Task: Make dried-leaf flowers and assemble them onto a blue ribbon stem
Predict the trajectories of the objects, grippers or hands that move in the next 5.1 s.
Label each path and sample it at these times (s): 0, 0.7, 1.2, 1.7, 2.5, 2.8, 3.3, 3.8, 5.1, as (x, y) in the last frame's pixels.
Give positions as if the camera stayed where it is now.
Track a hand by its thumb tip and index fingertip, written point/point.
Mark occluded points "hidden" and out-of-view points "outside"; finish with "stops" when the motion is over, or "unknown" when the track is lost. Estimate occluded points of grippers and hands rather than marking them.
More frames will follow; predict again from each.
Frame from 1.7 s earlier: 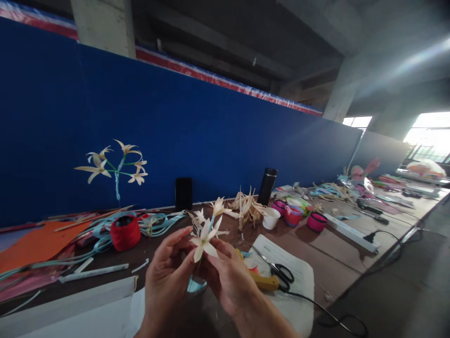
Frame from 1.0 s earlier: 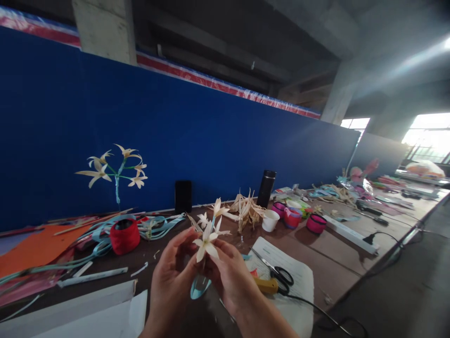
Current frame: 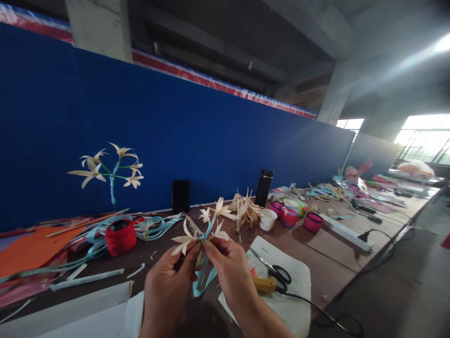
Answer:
right hand: (204, 241)/(198, 244) (206, 243)/(201, 250) (204, 243)/(200, 243) (204, 243)/(200, 245) (203, 247)/(199, 250) (202, 248)/(198, 254) (204, 246)/(200, 250) (211, 241)/(207, 244) (208, 245)/(204, 249)

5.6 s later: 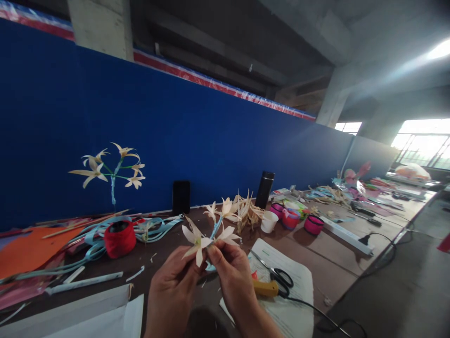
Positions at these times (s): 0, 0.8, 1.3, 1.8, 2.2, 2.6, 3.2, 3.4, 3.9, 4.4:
dried-leaf flower sprig with blue ribbon stem: (212, 236) (205, 237) (201, 236) (197, 235) (199, 237) (199, 236) (202, 236) (202, 236) (204, 237) (209, 231)
left hand: (207, 258)/(208, 246) (204, 257)/(203, 252) (199, 256)/(198, 249) (195, 254)/(195, 249) (197, 256)/(196, 250) (197, 256)/(196, 256) (201, 259)/(200, 253) (201, 260)/(199, 251) (200, 259)/(201, 252) (198, 254)/(198, 240)
right hand: (211, 248)/(209, 257) (206, 250)/(203, 255) (203, 256)/(198, 256) (204, 248)/(189, 255) (203, 249)/(193, 256) (203, 250)/(198, 246) (204, 252)/(201, 250) (204, 251)/(202, 252) (207, 252)/(203, 262) (211, 244)/(209, 251)

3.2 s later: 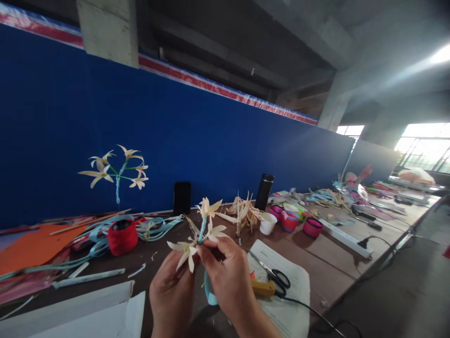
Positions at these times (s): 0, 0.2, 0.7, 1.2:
left hand: (199, 256)/(199, 250) (199, 257)/(198, 248) (199, 256)/(200, 250) (197, 251)/(197, 238)
right hand: (203, 249)/(199, 248) (203, 249)/(201, 250) (205, 249)/(201, 259) (209, 242)/(208, 248)

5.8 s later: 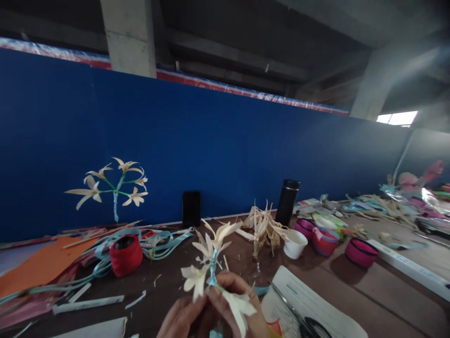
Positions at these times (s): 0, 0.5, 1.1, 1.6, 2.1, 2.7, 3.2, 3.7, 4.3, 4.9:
dried-leaf flower sprig with blue ribbon stem: (213, 273) (206, 277) (195, 280) (196, 283) (197, 283) (206, 266) (215, 257) (239, 252) (228, 256) (228, 257)
right hand: (212, 294)/(212, 290) (202, 304)/(197, 290) (196, 308)/(187, 286) (198, 314)/(188, 298) (201, 312)/(192, 303) (211, 285)/(209, 291) (221, 273)/(221, 285) (240, 263)/(238, 261) (232, 269)/(226, 269) (232, 269)/(226, 270)

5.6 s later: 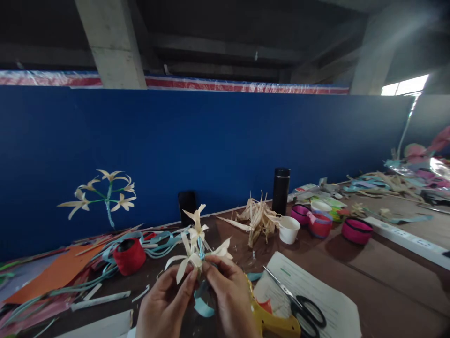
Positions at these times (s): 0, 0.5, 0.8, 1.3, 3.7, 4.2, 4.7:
dried-leaf flower sprig with blue ribbon stem: (202, 251) (199, 253) (198, 254) (196, 256) hidden hidden (186, 261)
single dried-leaf flower: (188, 258) (205, 277) (205, 273) (201, 273) hidden hidden (194, 278)
left hand: (197, 275)/(195, 270) (185, 289)/(196, 276) (185, 284)/(195, 272) (180, 282)/(191, 272) unknown
right hand: (203, 263)/(202, 264) (202, 266)/(199, 264) (197, 272)/(197, 269) (196, 270)/(192, 269) unknown

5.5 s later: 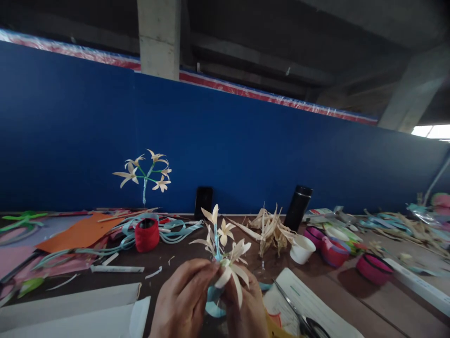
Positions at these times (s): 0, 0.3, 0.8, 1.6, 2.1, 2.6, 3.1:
dried-leaf flower sprig with blue ribbon stem: (218, 252) (217, 252) (217, 252) (216, 252) (214, 251) (208, 248) (205, 243)
single dried-leaf flower: (231, 267) (232, 264) (232, 260) (232, 256) (230, 258) (220, 245) (216, 245)
left hand: (206, 278)/(217, 270) (208, 276)/(216, 271) (209, 273)/(210, 266) (216, 265)/(220, 260) (216, 265)/(216, 275) (207, 257)/(207, 258) (207, 260)/(205, 256)
right hand: (222, 272)/(219, 280) (223, 271)/(219, 276) (221, 269)/(217, 273) (222, 270)/(216, 270) (221, 269)/(219, 267) (232, 262)/(230, 250) (297, 331)/(285, 313)

